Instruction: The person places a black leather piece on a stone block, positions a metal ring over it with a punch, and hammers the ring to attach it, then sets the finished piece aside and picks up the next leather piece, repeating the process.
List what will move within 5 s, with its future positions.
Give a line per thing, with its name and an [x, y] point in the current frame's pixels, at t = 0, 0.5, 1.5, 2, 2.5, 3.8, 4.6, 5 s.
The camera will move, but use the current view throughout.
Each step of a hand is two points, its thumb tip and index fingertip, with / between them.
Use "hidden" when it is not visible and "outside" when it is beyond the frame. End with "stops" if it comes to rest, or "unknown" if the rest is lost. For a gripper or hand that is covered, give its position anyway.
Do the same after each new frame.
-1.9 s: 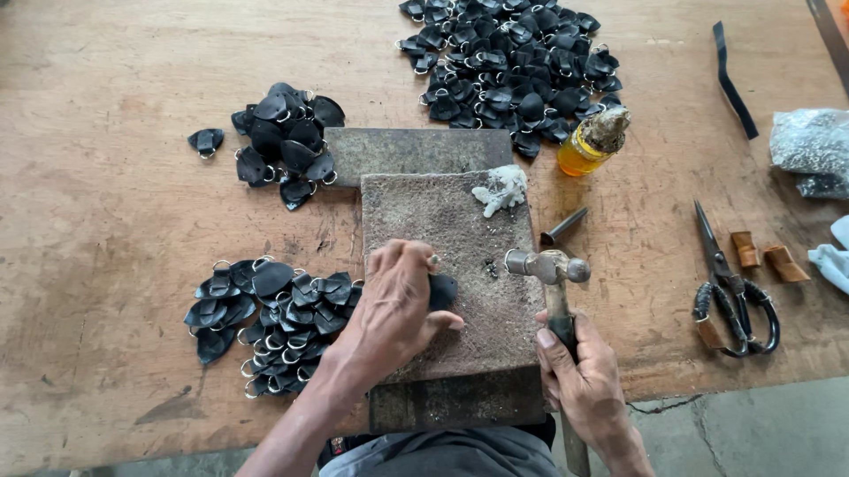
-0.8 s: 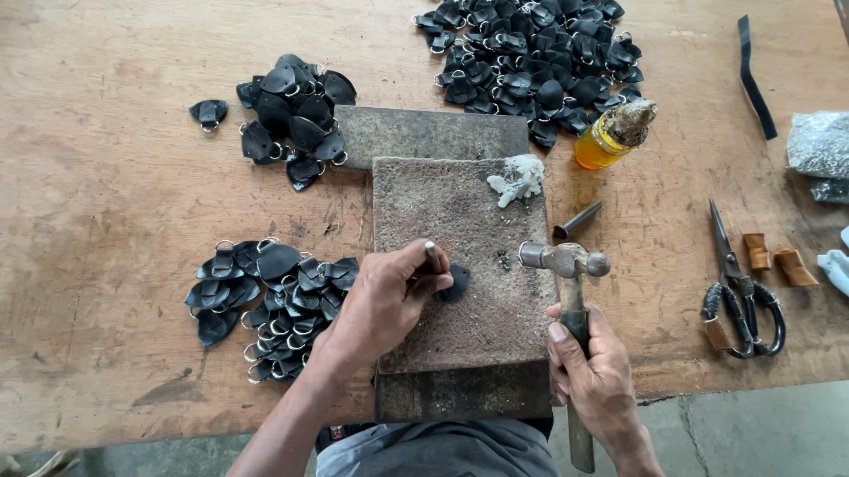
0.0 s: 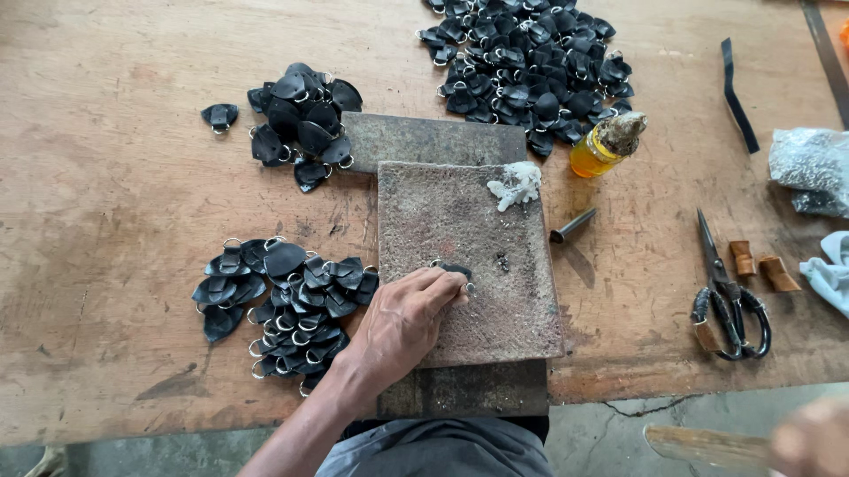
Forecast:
ball-peen hammer: [743, 450] [563, 310] [567, 294] stops
thin metal punch: [466, 288] [443, 264] [418, 238] [427, 221] [436, 250] stops
black leather piece with ring: [454, 273] [459, 275] [440, 262] [444, 273] [447, 274] [456, 285] stops
left hand: [451, 298]/[460, 285] [449, 280]/[437, 282] [445, 318]/[412, 260] [448, 275]/[422, 249] [446, 311]/[436, 263] [458, 279]/[448, 270] stops
right hand: outside/[812, 389] [553, 342]/[544, 318] [557, 316]/[542, 304] [558, 316]/[544, 304] [554, 318]/[544, 303] stops

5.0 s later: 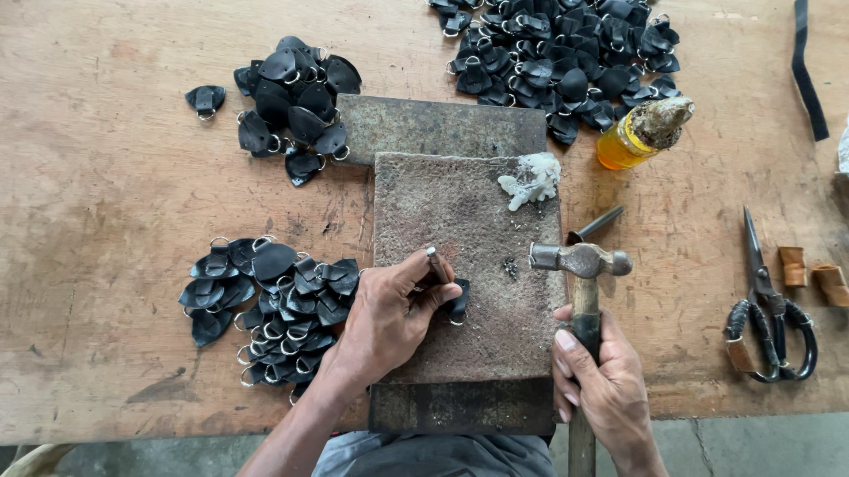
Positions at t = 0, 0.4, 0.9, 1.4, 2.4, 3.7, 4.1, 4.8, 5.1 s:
ball-peen hammer: [585, 307] [584, 309] [659, 341] [810, 414] [599, 321] [547, 343] [564, 309] [578, 298] [587, 301]
thin metal punch: [436, 264] [452, 279] [464, 290] [474, 292] [447, 272] [418, 253] [447, 284] [359, 145] [261, 184]
black leather piece with ring: [456, 298] [460, 298] [457, 318] [460, 316] [459, 306] [455, 299] [451, 301] [380, 199] hidden
left hand: [458, 289]/[445, 282] [465, 297]/[453, 290] [465, 307]/[459, 297] [467, 304]/[465, 295] [464, 288]/[444, 288] [450, 297]/[423, 269] [459, 317]/[441, 295] [378, 193]/[358, 186] [271, 233]/[252, 217]
right hand: [564, 337]/[556, 317] [565, 336]/[557, 318] [643, 387]/[627, 349] [691, 444]/[696, 379] [585, 365]/[572, 338] [534, 371]/[535, 364] [553, 335]/[541, 328] [565, 329]/[558, 317] [569, 325]/[566, 314]

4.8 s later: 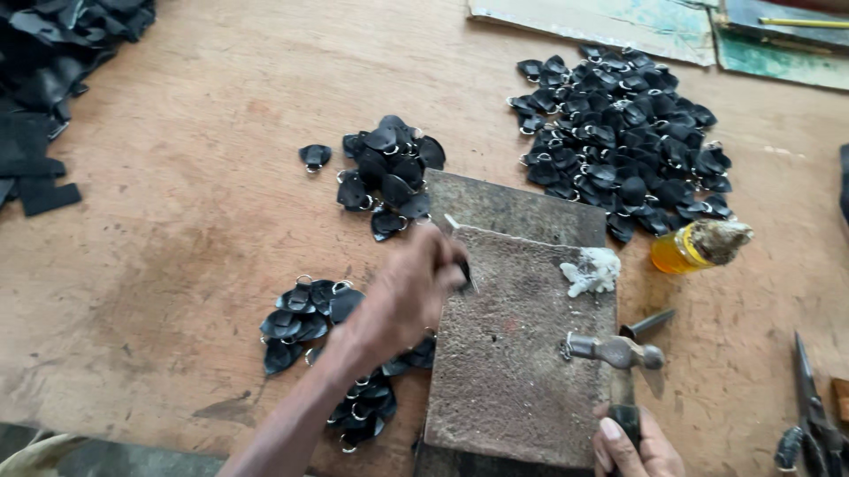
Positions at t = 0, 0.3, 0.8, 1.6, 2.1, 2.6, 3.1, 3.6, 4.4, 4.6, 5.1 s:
ball-peen hammer: [621, 395] [627, 399] [626, 402] [633, 412] stops
thin metal punch: [451, 224] [354, 240] [324, 254] [442, 303] [519, 335] [509, 345] [491, 338] [500, 351] [514, 355] [517, 359] [528, 368]
black leather piece with ring: [345, 305] [346, 303] [349, 301] [444, 349] [508, 381] [516, 390] [513, 389] [517, 391] [519, 390] stops
left hand: [459, 267]/[444, 259] [352, 284]/[341, 268] [348, 292]/[328, 281] [570, 425]/[552, 352] [511, 411]/[503, 351] [523, 381]/[520, 373] [508, 352]/[504, 343] [523, 381]/[519, 364] [525, 380]/[522, 372] [526, 381]/[523, 374] [534, 387]/[528, 379]

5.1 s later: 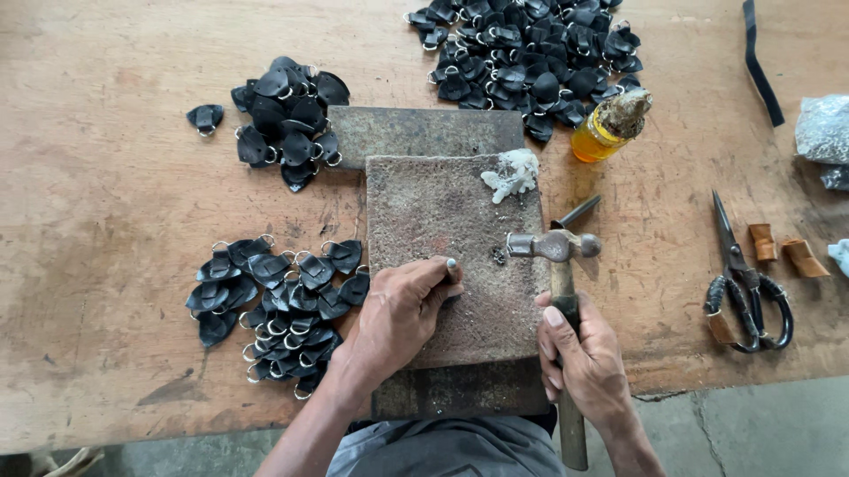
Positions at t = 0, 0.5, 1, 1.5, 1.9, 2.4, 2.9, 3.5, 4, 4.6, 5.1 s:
ball-peen hammer: [564, 293] [678, 328] [562, 312] [561, 319] [635, 323] [711, 428] [563, 314] [556, 317] [560, 319] [689, 358] [525, 329]
thin metal punch: [451, 269] [467, 276] [462, 271] [420, 265] [452, 263] [476, 276] [395, 244] [417, 264] [418, 268] [439, 287] [418, 259]
left hand: [460, 286]/[452, 279] [458, 286]/[458, 279] [455, 280]/[451, 281] [438, 286]/[439, 280] [460, 282]/[452, 282] [445, 287]/[465, 274] [414, 271]/[411, 273] [433, 290]/[427, 277] [429, 290]/[425, 280] [430, 302]/[440, 285] [429, 295]/[437, 293]
right hand: [552, 316]/[539, 306] [670, 359]/[644, 319] [556, 344]/[550, 305] [554, 342]/[543, 328] [621, 356]/[601, 325] [753, 419]/[724, 360] [551, 339]/[542, 324] [548, 338]/[536, 325] [551, 342]/[540, 326] [666, 398]/[642, 341] [530, 362]/[540, 326]

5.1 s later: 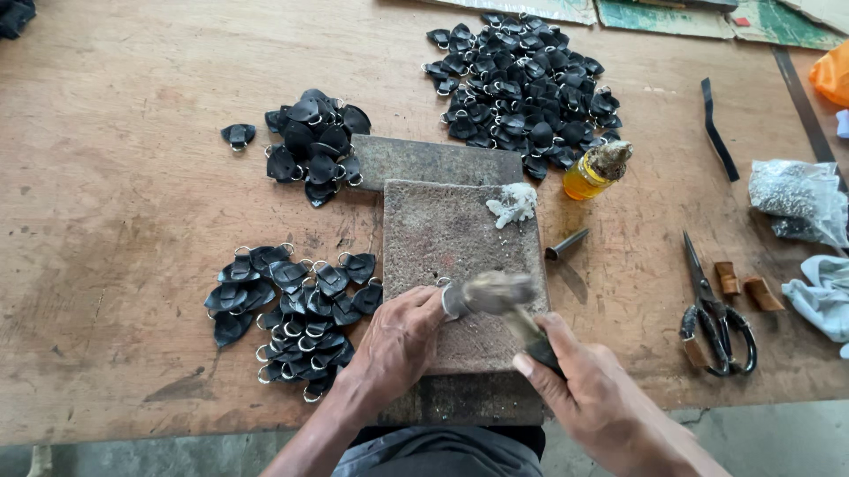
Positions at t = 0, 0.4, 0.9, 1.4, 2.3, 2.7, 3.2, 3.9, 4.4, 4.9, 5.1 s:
ball-peen hammer: [531, 335] [532, 323] [514, 289] [526, 309] [553, 356] [562, 393] [563, 399] [557, 396] [558, 391] [580, 359] [788, 355]
thin metal punch: [433, 273] [419, 252] [410, 257] [403, 260] [434, 266] [436, 269] [448, 277] [456, 272] [457, 278] [468, 286] [468, 286]
black leather piece with ring: [456, 301] [454, 301] [456, 283] [455, 277] [459, 299] [458, 296] [462, 294] [462, 298] [463, 297] [461, 311] [458, 313]
left hand: [438, 309]/[446, 307] [444, 266]/[431, 264] [431, 277]/[423, 278] [425, 268]/[418, 269] [451, 292]/[445, 284] [454, 293]/[448, 284] [456, 295]/[452, 291] [464, 296]/[454, 290] [464, 298]/[452, 292] [467, 299]/[458, 295] [466, 300]/[460, 294]
right hand: [536, 364]/[543, 334] [523, 344]/[507, 345] [512, 306]/[491, 306] [520, 329]/[505, 327] [548, 379]/[537, 365] [552, 414]/[547, 399] [551, 414]/[549, 399] [548, 417]/[546, 398] [547, 404]/[546, 387] [569, 373]/[560, 356] [741, 381]/[718, 348]

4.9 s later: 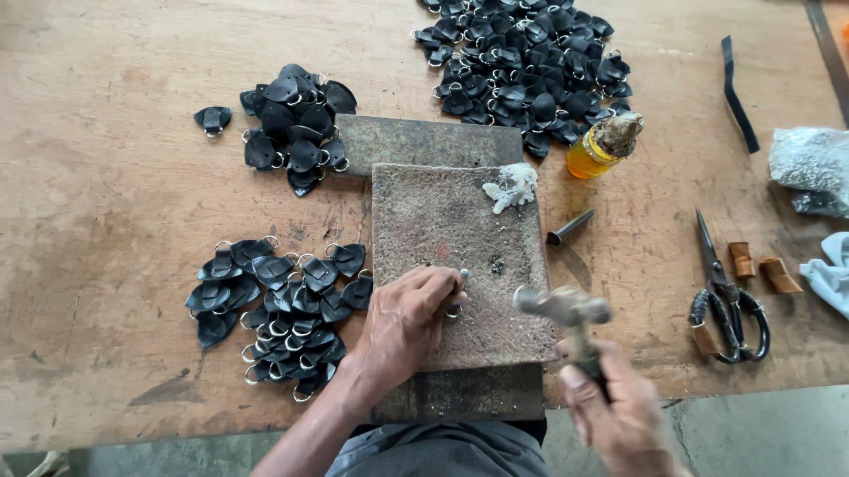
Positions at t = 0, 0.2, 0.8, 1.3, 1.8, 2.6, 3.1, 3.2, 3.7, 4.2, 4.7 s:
ball-peen hammer: [582, 351] [819, 363] outside [589, 302] [647, 297] [547, 292] [552, 291] [552, 291] [556, 289] stops
thin metal punch: [462, 278] [462, 278] [469, 277] [459, 272] [465, 285] [397, 255] [440, 312] [439, 314] [330, 177] [188, 226] [200, 222]
black leather piece with ring: [454, 306] [452, 307] [455, 305] [456, 304] [454, 305] [450, 291] [458, 296] [458, 295] [347, 174] hidden hidden
black leather piece with ring: [219, 266] [219, 266] [219, 266] [219, 266] [219, 266] [219, 266] [219, 266] [219, 266] [219, 266] [219, 259] [228, 237]
left hand: [461, 292]/[451, 288] [460, 293]/[453, 287] [457, 292]/[456, 287] [460, 290]/[453, 282] [462, 296]/[456, 290] [418, 265]/[419, 264] [460, 323]/[441, 293] [461, 323]/[442, 297] [364, 204]/[328, 175] [225, 255]/[202, 241] [254, 241]/[220, 235]
right hand: [570, 367]/[562, 346] [763, 392]/[736, 350] outside/[848, 334] [572, 343]/[562, 311] [586, 330]/[584, 332] [540, 313]/[529, 303] [542, 310]/[529, 301] [543, 311]/[529, 303] [547, 312]/[537, 300] [553, 313]/[547, 298] [549, 317]/[544, 302]

